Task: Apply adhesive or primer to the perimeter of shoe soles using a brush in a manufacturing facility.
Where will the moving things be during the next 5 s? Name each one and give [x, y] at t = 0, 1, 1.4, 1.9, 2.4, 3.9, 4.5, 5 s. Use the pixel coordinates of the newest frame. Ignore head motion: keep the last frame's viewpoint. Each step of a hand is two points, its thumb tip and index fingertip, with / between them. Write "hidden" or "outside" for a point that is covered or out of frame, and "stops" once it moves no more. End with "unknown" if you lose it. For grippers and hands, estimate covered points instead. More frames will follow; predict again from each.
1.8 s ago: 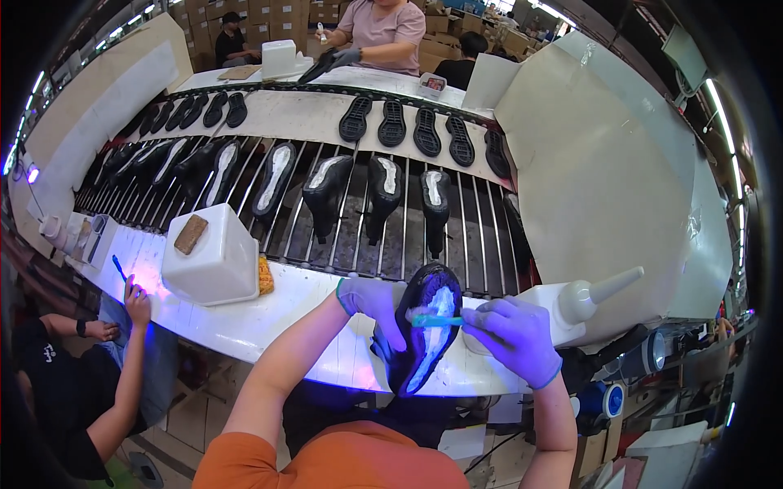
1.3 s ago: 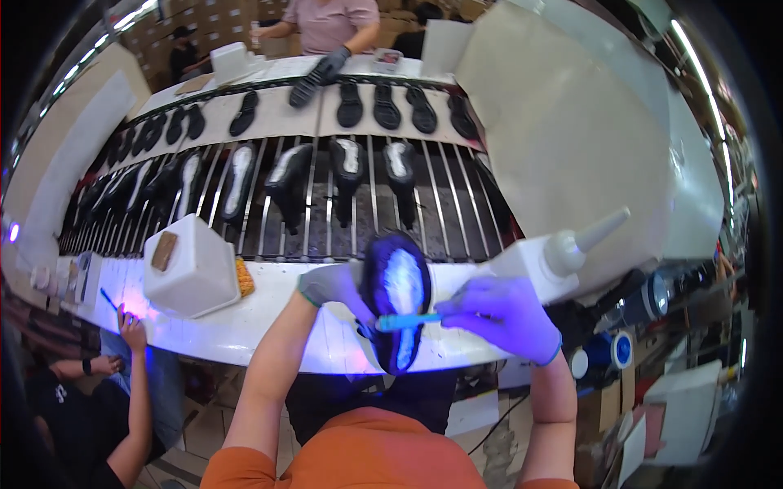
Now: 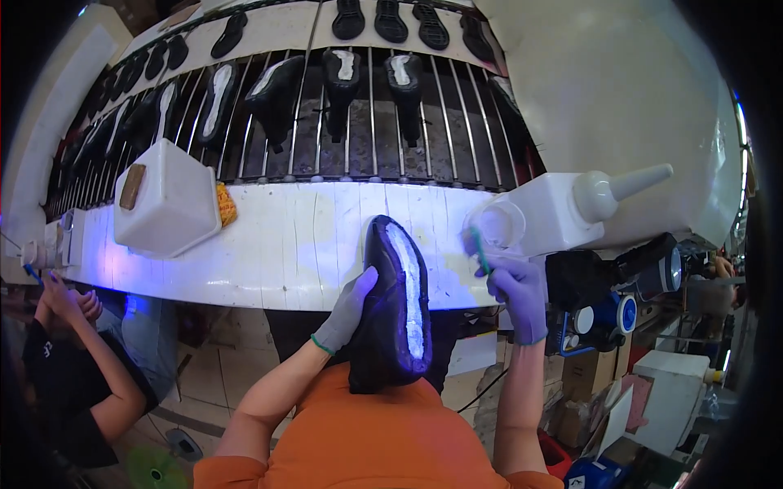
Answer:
green toothbrush-style brush: [482, 256] [427, 262] [416, 235] [417, 234] [425, 252] [437, 310] [444, 346] [441, 349]
black ankle boot with white underside: [394, 306] [395, 309] [395, 309] [396, 307] [393, 309] [394, 308] [393, 310] [393, 325]
left hand: [372, 267]/[392, 271] [380, 270]/[400, 275] [382, 271]/[399, 274] [383, 271]/[399, 274] [382, 271]/[398, 276] [380, 270]/[399, 274] [382, 262]/[402, 270] [396, 263]/[417, 268]
right hand: [495, 274]/[483, 267] [444, 274]/[442, 264] [432, 246]/[433, 238] [434, 242]/[434, 235] [442, 259]/[437, 250] [456, 326]/[450, 315] [467, 347]/[457, 330] [466, 343]/[453, 328]

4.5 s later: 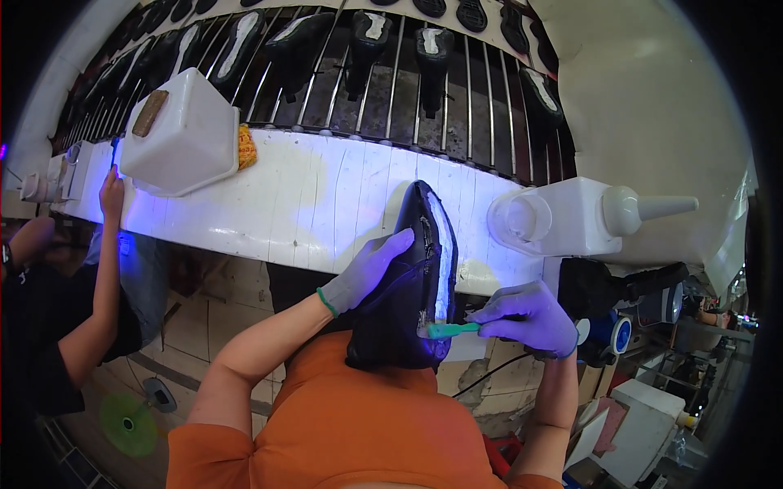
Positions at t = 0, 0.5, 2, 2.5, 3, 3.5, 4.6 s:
green toothbrush-style brush: [459, 329] [461, 330] [456, 300] [446, 286] [493, 172] [517, 248] [531, 261]
black ankle boot with white underside: [409, 284] [407, 300] [390, 307] [395, 271] [393, 247] [359, 191] [342, 177]
left hand: [407, 231]/[424, 244] [423, 235]/[440, 244] [431, 245]/[458, 252] [399, 210]/[421, 210] [376, 190]/[413, 192] [302, 155]/[349, 140] [270, 188]/[303, 140]
right hand: [482, 333]/[474, 314] [487, 328]/[476, 310] [482, 305]/[471, 281] [478, 295]/[469, 272] [512, 206]/[513, 190] [514, 264]/[520, 258] [417, 242]/[444, 203]

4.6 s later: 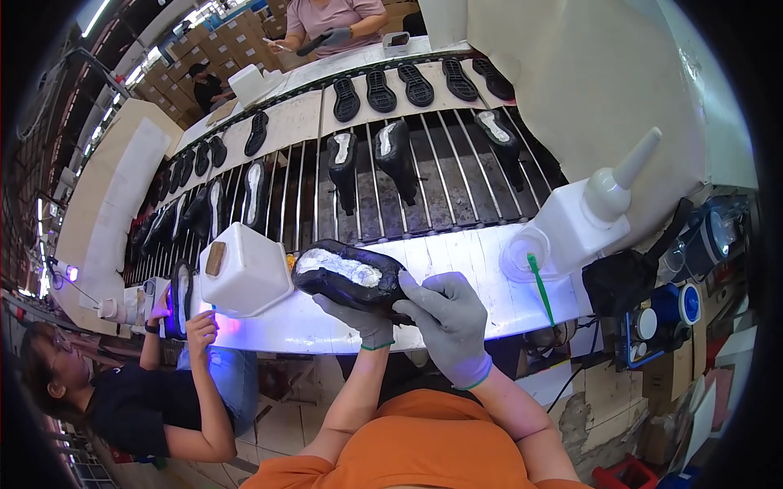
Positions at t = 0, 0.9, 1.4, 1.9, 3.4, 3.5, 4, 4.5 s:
black ankle boot with white underside: [352, 279] [371, 279] [468, 286] [461, 143] [443, 150] stops
black ankle boot with white underside: hidden hidden hidden hidden [546, 144] [546, 144] [535, 137] [528, 132]
left hand: [311, 298]/[328, 259] [321, 282]/[335, 252] [426, 291]/[427, 277] [427, 297]/[423, 277] [429, 301]/[430, 283] [430, 302]/[430, 283] [437, 301]/[435, 283] [443, 284]/[441, 265]
right hand: [404, 307]/[404, 276] [463, 328]/[461, 308] [473, 329]/[477, 306] [455, 183]/[470, 173] [547, 145]/[574, 137] [547, 155]/[569, 143] [532, 148]/[556, 126] [532, 121]/[554, 88]

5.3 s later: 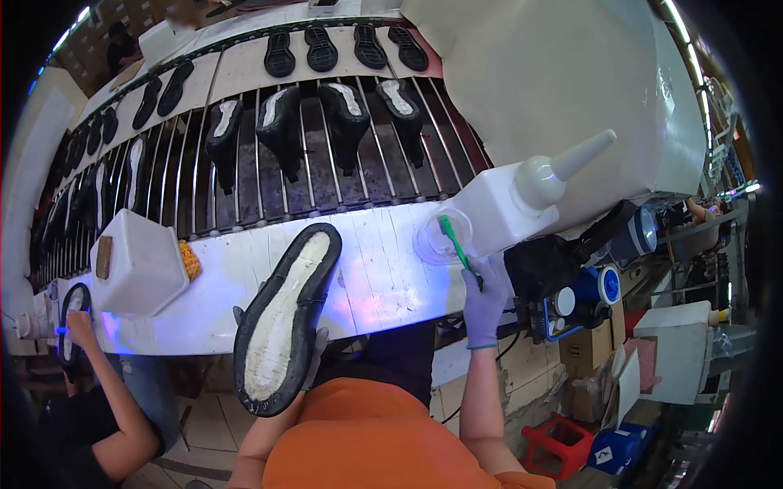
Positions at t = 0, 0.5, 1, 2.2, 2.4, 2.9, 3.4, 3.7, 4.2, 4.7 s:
green toothbrush-style brush: [459, 249] [453, 248] [461, 256] [383, 342] [380, 340] [395, 258] [394, 291] [400, 241] [381, 332] [391, 311]
black ankle boot with white underside: [285, 318] [299, 322] [310, 319] [355, 314] [357, 316] [356, 316] [356, 315] [354, 316] [354, 314] [349, 312]
left hand: [321, 330]/[297, 302] [332, 335]/[306, 299] [284, 323]/[289, 294] [373, 328]/[327, 322] [374, 330]/[332, 322] [367, 329]/[333, 323] [368, 328]/[334, 323] [386, 336]/[331, 325] [377, 334]/[333, 324] [370, 320]/[329, 311]
right hand: [468, 273]/[472, 261] [470, 266]/[471, 259] [465, 269]/[462, 270] [401, 346]/[398, 328] [398, 351]/[395, 333] [411, 274]/[414, 269] [413, 298]/[415, 297] [419, 254]/[422, 252] [402, 340]/[400, 324] [413, 331]/[412, 323]

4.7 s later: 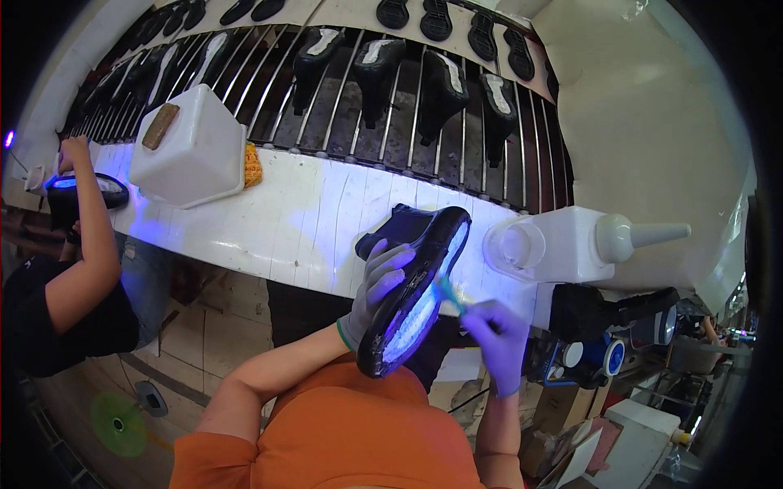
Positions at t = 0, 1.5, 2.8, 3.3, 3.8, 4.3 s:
green toothbrush-style brush: [453, 296] [492, 275] [511, 257] [520, 252] [449, 343] [459, 266]
black ankle boot with white underside: [414, 281] [434, 283] [364, 256] [371, 260] [400, 269] [414, 279]
left hand: [426, 297]/[401, 273] [413, 340]/[459, 269] [339, 217]/[379, 221] [344, 215]/[379, 219] [379, 227]/[401, 224] [402, 249]/[411, 237]
right hand: [463, 323]/[465, 316] [514, 301]/[529, 281] [520, 274]/[522, 273] [524, 268]/[511, 259] [474, 353]/[473, 332] [479, 287]/[481, 269]

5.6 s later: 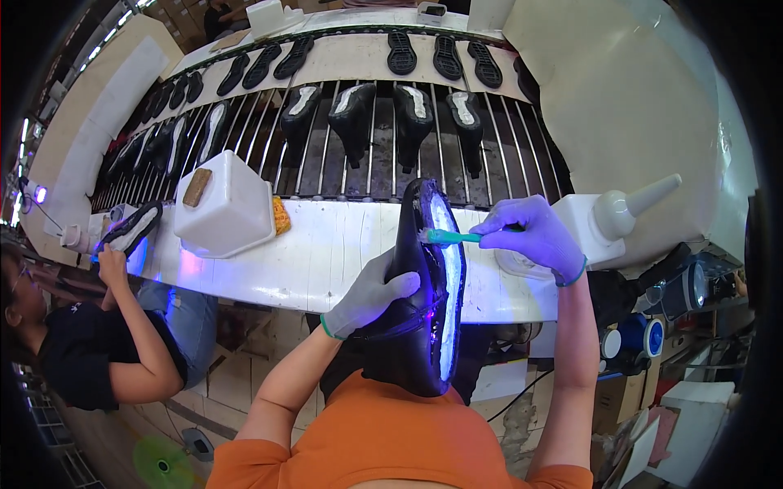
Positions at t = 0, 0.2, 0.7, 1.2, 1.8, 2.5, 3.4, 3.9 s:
green toothbrush-style brush: [458, 237] [458, 256] [460, 358] [460, 329] [460, 319] [459, 338] [456, 324] [450, 311]
black ankle boot with white underside: [422, 293] [421, 296] [416, 287] [413, 291] [415, 301] [419, 337] [406, 356] [405, 334]
left hand: [421, 279]/[424, 267] [418, 273]/[424, 275] [406, 262]/[414, 265] [401, 249]/[417, 255] [412, 251]/[427, 265] [430, 274]/[448, 282] [451, 375]/[471, 359] [442, 328]/[459, 323]
right hand: [485, 246]/[479, 231] [488, 262]/[480, 245] [486, 352]/[476, 337] [485, 330]/[476, 311] [484, 316]/[477, 301] [482, 333]/[471, 318] [478, 316]/[464, 302] [478, 309]/[466, 293]

